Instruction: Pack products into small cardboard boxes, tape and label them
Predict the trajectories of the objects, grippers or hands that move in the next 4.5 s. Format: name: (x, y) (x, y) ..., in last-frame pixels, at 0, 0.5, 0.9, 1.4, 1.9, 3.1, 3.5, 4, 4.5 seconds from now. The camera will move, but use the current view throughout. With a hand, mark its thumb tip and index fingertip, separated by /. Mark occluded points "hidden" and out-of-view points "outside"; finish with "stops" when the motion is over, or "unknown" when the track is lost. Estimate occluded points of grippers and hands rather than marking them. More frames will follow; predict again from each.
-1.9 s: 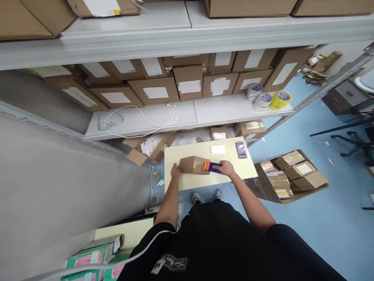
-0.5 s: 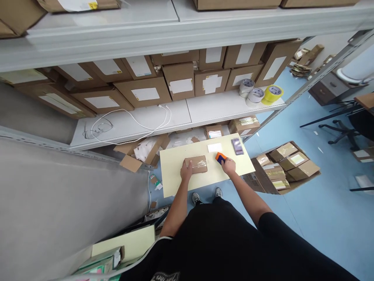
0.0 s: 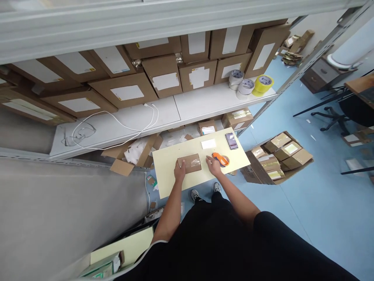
small brown cardboard box: (190, 164) (190, 156) (193, 152) (191, 158) stops
folded strip of white labels: (209, 144) (209, 144) (209, 144) (209, 144) (208, 144) (219, 138) (215, 140) (222, 144) (223, 148)
left hand: (183, 160)/(181, 159) (187, 167)/(173, 159) (190, 167)/(187, 160) (195, 167)/(191, 160) (194, 169)/(190, 162) (215, 139)/(215, 140) (218, 137)/(216, 129) (228, 141)/(220, 143) (225, 142)/(220, 145)
right hand: (206, 160)/(206, 159) (202, 164)/(201, 160) (205, 162)/(206, 155) (211, 144)/(216, 143) (212, 143)/(215, 141) (224, 142)/(228, 133) (225, 139)/(222, 141) (238, 139)/(236, 141) (247, 141)/(243, 143)

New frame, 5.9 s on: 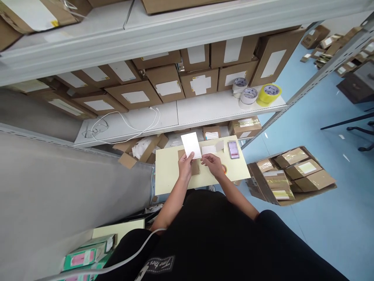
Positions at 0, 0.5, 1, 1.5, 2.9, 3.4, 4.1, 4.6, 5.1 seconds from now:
white shipping label: (191, 145) (194, 154) (189, 158) (159, 164) (125, 174) (139, 169) (140, 165) (90, 178) (95, 185)
left hand: (193, 152)/(193, 151) (200, 153)/(193, 147) (193, 157)/(195, 155) (161, 162)/(165, 160) (125, 174)/(130, 171) (138, 170)/(145, 167) (136, 169)/(146, 173) (82, 183)/(96, 184) (94, 191)/(102, 189)
right hand: (202, 158)/(202, 158) (204, 155)/(204, 158) (195, 156)/(194, 157) (162, 160)/(164, 162) (123, 172)/(131, 172) (138, 170)/(145, 169) (137, 168)/(146, 168) (142, 158)/(148, 155) unknown

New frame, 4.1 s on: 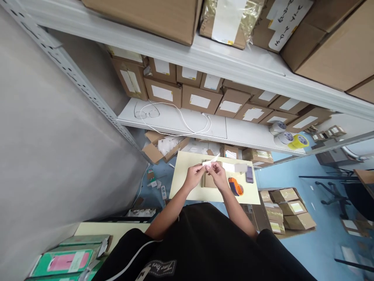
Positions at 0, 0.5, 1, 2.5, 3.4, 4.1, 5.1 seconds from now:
small brown cardboard box: (210, 176) (210, 176) (210, 176) (210, 176) (211, 172) (211, 174) (200, 172)
white shipping label: (207, 164) (153, 159) (156, 167) (200, 177) (208, 176) (210, 176) hidden
label backing paper: (216, 158) (189, 156) hidden hidden hidden hidden hidden
left hand: (207, 166)/(207, 173) (136, 163)/(144, 168) (144, 176)/(147, 176) (211, 176)/(208, 175) (210, 182)/(212, 180) (211, 181)/(212, 181) (204, 180)/(200, 172)
right hand: (208, 166)/(208, 168) (190, 156)/(194, 155) unknown

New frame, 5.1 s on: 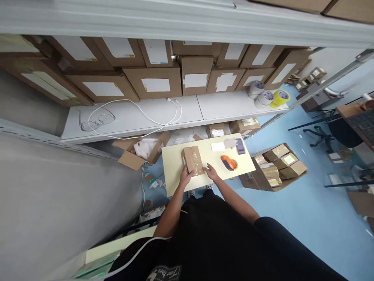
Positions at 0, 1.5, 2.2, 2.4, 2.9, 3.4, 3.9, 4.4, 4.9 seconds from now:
small brown cardboard box: (193, 161) (295, 171) (288, 179) stops
orange and blue tape dispenser: (229, 162) (229, 162) (229, 162) (229, 162) (229, 166) (232, 154) (246, 146) (242, 137) (244, 131)
left hand: (195, 170)/(189, 163) (306, 166)/(303, 159) (268, 151)/(264, 147) (241, 153)/(238, 149) (214, 162)/(211, 160) (222, 148)/(222, 145) (252, 152)/(255, 152) (256, 129)/(251, 135) (263, 117)/(258, 120)
right hand: (203, 167)/(204, 165) (326, 186)/(325, 185) (277, 155)/(275, 149) (249, 158)/(247, 155) (226, 170)/(228, 167) (232, 162)/(233, 158) (245, 153)/(243, 153) (249, 145)/(248, 135) (251, 137)/(247, 131)

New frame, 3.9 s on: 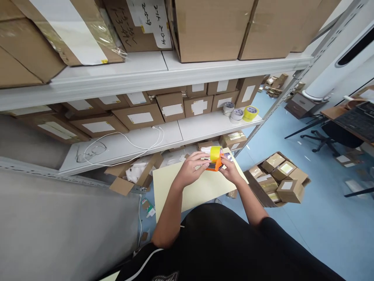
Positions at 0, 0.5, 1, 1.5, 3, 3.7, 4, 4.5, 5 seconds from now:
orange and blue tape dispenser: (214, 159) (215, 151) (219, 145) (219, 127) hidden hidden hidden hidden (215, 123)
green tumbler product box: hidden hidden hidden hidden outside outside outside outside (137, 235)
left hand: (209, 164)/(214, 164) (211, 144)/(213, 148) (218, 133)/(217, 135) (220, 137)/(201, 123) outside outside outside outside (142, 246)/(135, 245)
right hand: (216, 166)/(216, 166) (220, 158)/(218, 149) (223, 150)/(221, 145) (223, 132)/(222, 127) (151, 268)/(137, 260) outside unknown

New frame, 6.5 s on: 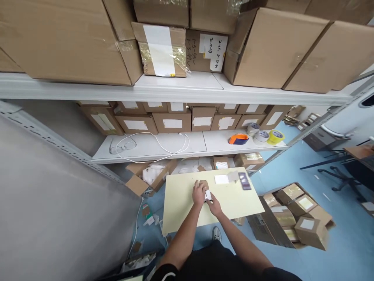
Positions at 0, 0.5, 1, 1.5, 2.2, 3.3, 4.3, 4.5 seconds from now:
green tumbler product box: (205, 193) (208, 195) (208, 195) (205, 195) (206, 195) (218, 199) stops
pink tumbler: hidden hidden (208, 193) (205, 195) (206, 191) (217, 171) (220, 163) (219, 165)
left hand: (205, 188)/(205, 184) (205, 192)/(209, 190) (210, 206)/(209, 187) (204, 204)/(206, 190) (205, 204)/(204, 188) (221, 166)/(208, 150) (225, 161)/(200, 141) (224, 163)/(209, 145)
right hand: (206, 199)/(206, 193) (208, 201)/(208, 193) (214, 190)/(212, 185) (207, 199)/(208, 191) (206, 197)/(207, 189) (224, 178)/(216, 160) (222, 179)/(224, 154) (218, 183)/(223, 156)

